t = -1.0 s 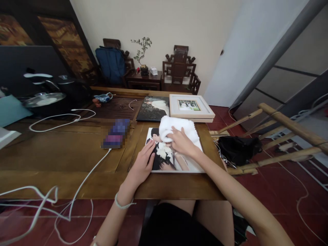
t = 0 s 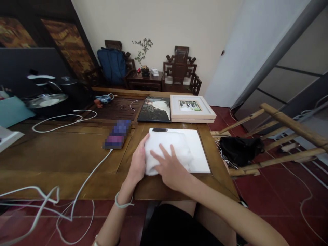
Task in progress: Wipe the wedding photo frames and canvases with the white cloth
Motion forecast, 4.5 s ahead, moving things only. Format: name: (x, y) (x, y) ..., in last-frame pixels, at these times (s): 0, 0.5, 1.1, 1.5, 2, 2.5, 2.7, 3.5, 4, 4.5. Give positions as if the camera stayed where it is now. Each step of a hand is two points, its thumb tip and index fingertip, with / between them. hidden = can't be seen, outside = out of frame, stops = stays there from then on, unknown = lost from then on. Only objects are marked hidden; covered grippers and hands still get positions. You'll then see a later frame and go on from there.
white cloth: (167, 152) (202, 150) (172, 131) (203, 159) (193, 133) (201, 156) (205, 180) (200, 154) (192, 142) (190, 149)
left hand: (143, 147)/(149, 135) (159, 155)/(161, 144) stops
right hand: (161, 171)/(155, 170) (203, 168)/(189, 163) (173, 140)/(162, 137) (212, 183)/(198, 183) (197, 143)/(185, 141) (208, 177)/(195, 176) (218, 209)/(204, 212) (209, 176)/(197, 176) (197, 157)/(184, 154) (192, 169)/(179, 166)

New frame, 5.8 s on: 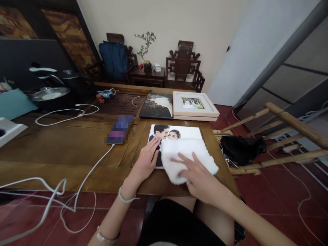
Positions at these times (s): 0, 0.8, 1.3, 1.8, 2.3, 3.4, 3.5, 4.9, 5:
white cloth: (187, 159) (202, 155) (167, 128) (204, 148) (197, 139) (193, 134) (193, 129) (187, 167) (191, 169)
right hand: (193, 180)/(176, 179) (208, 177)/(195, 177) (167, 140)/(155, 137) (209, 169)/(197, 168) (201, 156)/(189, 153) (198, 148)/(186, 146) (195, 141)/(184, 138) (195, 192)/(181, 193) (203, 195)/(188, 198)

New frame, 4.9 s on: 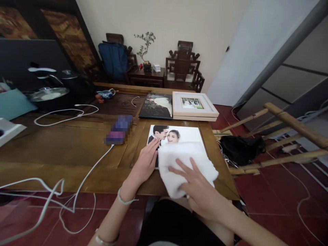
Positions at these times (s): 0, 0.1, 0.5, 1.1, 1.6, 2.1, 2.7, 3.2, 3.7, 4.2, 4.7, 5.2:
white cloth: (186, 167) (190, 169) (191, 133) (200, 151) (166, 128) (200, 135) (194, 139) (200, 150) (192, 143) (190, 150) (181, 143) (182, 145)
right hand: (194, 192)/(180, 194) (202, 196)/(187, 198) (185, 149)/(174, 144) (203, 173)/(189, 169) (163, 137)/(152, 133) (200, 150)/(190, 146) (199, 154)/(187, 153) (206, 171)/(194, 171) (197, 160)/(184, 159) (189, 172)/(177, 170) (181, 158)/(170, 155) (180, 163)/(169, 160)

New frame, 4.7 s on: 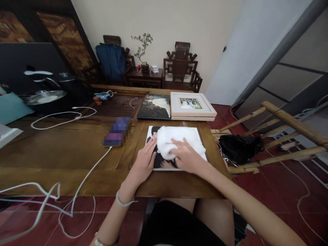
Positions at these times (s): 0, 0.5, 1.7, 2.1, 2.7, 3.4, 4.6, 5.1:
white cloth: (180, 143) (180, 145) (203, 172) (191, 140) (188, 173) (173, 139) (180, 129) (204, 172)
left hand: (156, 153)/(159, 139) (155, 153)/(158, 139) (155, 152)/(159, 140) (155, 152)/(159, 141) (155, 152)/(159, 140) (150, 149)/(150, 133) (159, 154)/(160, 142) (159, 154)/(160, 141)
right hand: (180, 158)/(168, 156) (179, 163)/(167, 160) (217, 203)/(202, 204) (196, 156)/(184, 154) (194, 201)/(180, 201) (173, 155)/(161, 154) (179, 138)/(169, 136) (215, 203)/(202, 204)

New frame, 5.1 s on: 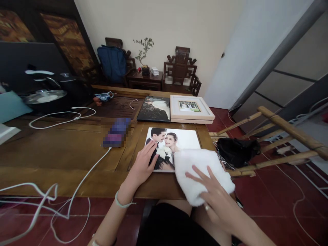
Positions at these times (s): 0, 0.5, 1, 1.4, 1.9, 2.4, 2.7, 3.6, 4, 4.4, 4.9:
white cloth: (202, 174) (191, 132) (197, 160) (194, 154) (189, 138) (186, 162) (180, 128) (179, 139) (166, 152) (198, 156) (161, 129)
left hand: (158, 155)/(159, 143) (158, 155)/(160, 143) (158, 155)/(160, 143) (157, 155)/(160, 143) (157, 155)/(159, 144) (156, 154)/(159, 143) (153, 154)/(159, 144) (154, 154)/(159, 142) (142, 148)/(146, 133) (157, 155)/(159, 141) (157, 155)/(160, 144)
right hand: (212, 204)/(200, 205) (195, 141)/(184, 139) (208, 185)/(194, 186) (203, 174)/(189, 174) (190, 154)/(179, 152) (190, 186)/(177, 184) (179, 139)/(169, 137) (176, 152)/(166, 148) (161, 172)/(155, 171) (201, 178)/(188, 177) (160, 138)/(150, 136)

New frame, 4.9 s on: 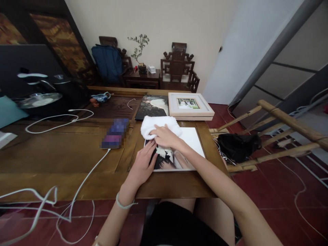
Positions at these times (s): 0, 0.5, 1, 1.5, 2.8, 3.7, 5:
white cloth: (160, 128) (198, 136) (195, 148) (195, 139) (185, 174) (183, 177) (181, 132)
right hand: (159, 137)/(150, 135) (198, 151)/(188, 149) (200, 165)/(188, 164) (197, 157)/(187, 156) (190, 202)/(174, 200) (187, 206)/(170, 203) (176, 143)/(168, 140)

